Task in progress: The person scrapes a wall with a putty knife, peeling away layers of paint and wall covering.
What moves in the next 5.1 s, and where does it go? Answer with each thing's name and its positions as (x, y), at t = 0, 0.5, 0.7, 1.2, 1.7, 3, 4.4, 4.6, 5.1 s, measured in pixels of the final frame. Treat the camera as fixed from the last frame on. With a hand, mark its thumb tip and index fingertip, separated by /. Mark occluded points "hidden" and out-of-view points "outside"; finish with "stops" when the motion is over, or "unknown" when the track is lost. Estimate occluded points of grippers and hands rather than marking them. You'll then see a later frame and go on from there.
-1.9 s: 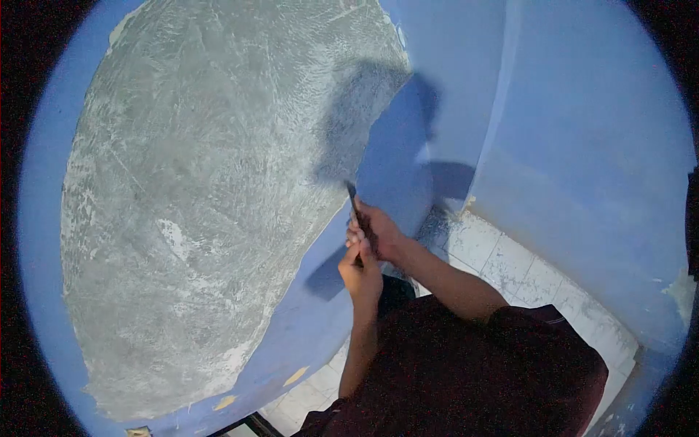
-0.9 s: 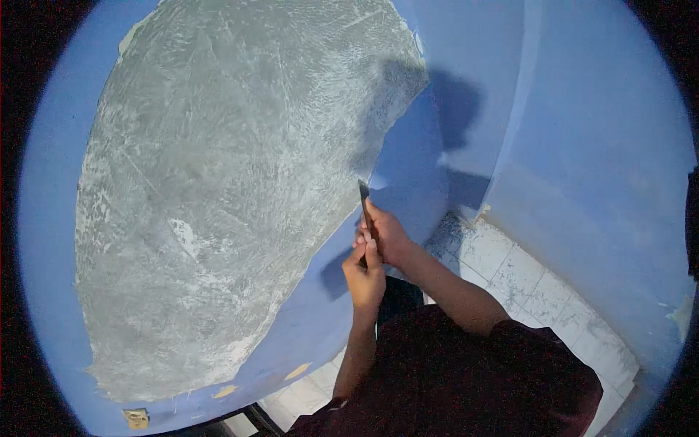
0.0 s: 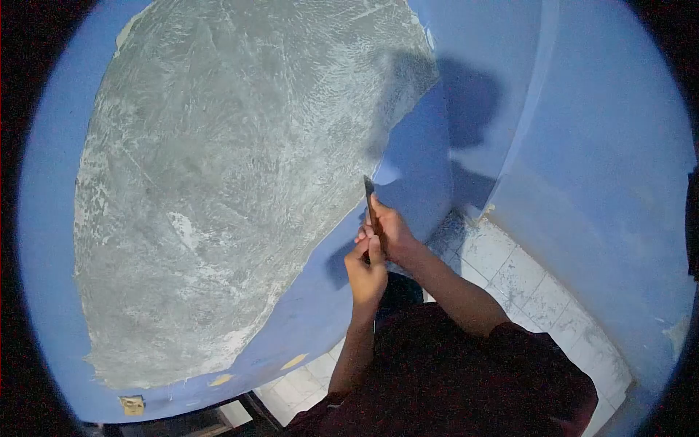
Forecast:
left hand: (374, 237)/(383, 248) (372, 238)/(380, 246) (378, 233)/(383, 239) (373, 235)/(380, 244) (376, 238)/(381, 247) (380, 246)/(376, 235) (376, 241)/(385, 250) (374, 238)/(383, 248) (369, 245)/(368, 228)
right hand: (375, 194)/(370, 221) (375, 195)/(370, 222) (379, 192)/(371, 219) (375, 193)/(368, 219) (375, 195)/(370, 222) (378, 196)/(373, 222) (374, 187)/(369, 208) (374, 186)/(370, 206) (380, 206)/(386, 196)

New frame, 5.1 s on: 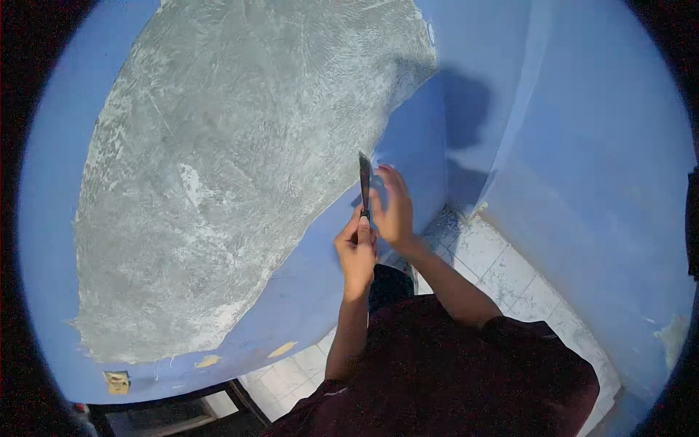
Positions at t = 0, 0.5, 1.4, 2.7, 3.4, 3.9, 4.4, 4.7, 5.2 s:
left hand: (365, 218)/(365, 203) (366, 212)/(362, 197) (378, 212)/(375, 199) (375, 210)/(368, 197) stops
right hand: (377, 184)/(383, 175) (362, 198)/(368, 169) (369, 197)/(373, 167) (365, 197)/(370, 170) (366, 196)/(373, 171) (370, 193)/(370, 169) (370, 193)/(370, 168) (368, 196)/(367, 172) (366, 196)/(370, 167)

